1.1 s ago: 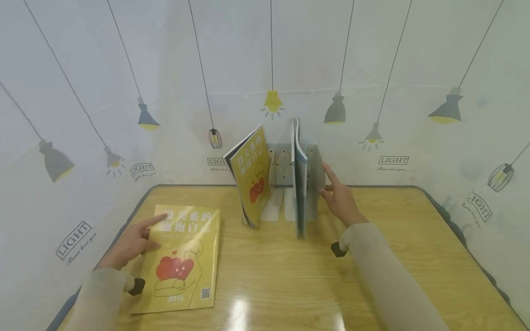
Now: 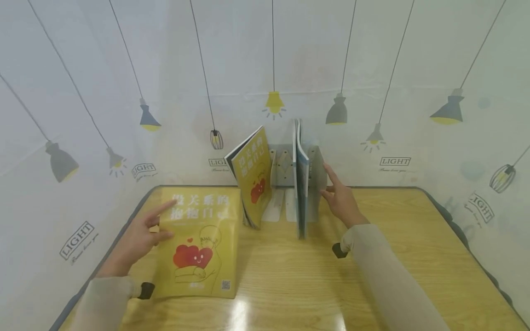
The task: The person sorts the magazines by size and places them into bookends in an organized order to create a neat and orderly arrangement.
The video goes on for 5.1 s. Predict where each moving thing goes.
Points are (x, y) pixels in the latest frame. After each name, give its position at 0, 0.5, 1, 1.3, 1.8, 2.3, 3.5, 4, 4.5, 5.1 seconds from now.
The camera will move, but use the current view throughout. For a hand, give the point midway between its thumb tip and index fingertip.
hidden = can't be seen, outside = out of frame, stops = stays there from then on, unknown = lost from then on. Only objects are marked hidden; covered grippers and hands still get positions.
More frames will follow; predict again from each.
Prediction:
yellow magazine with red heart cover: (197, 241) (215, 233) (227, 221) (229, 215) (230, 198) (234, 192) (249, 187) (254, 184) (255, 180) (254, 178)
left hand: (181, 214) (195, 211) (206, 203) (210, 201) (209, 191) (217, 188) (239, 186) (245, 185) (245, 182) (244, 181)

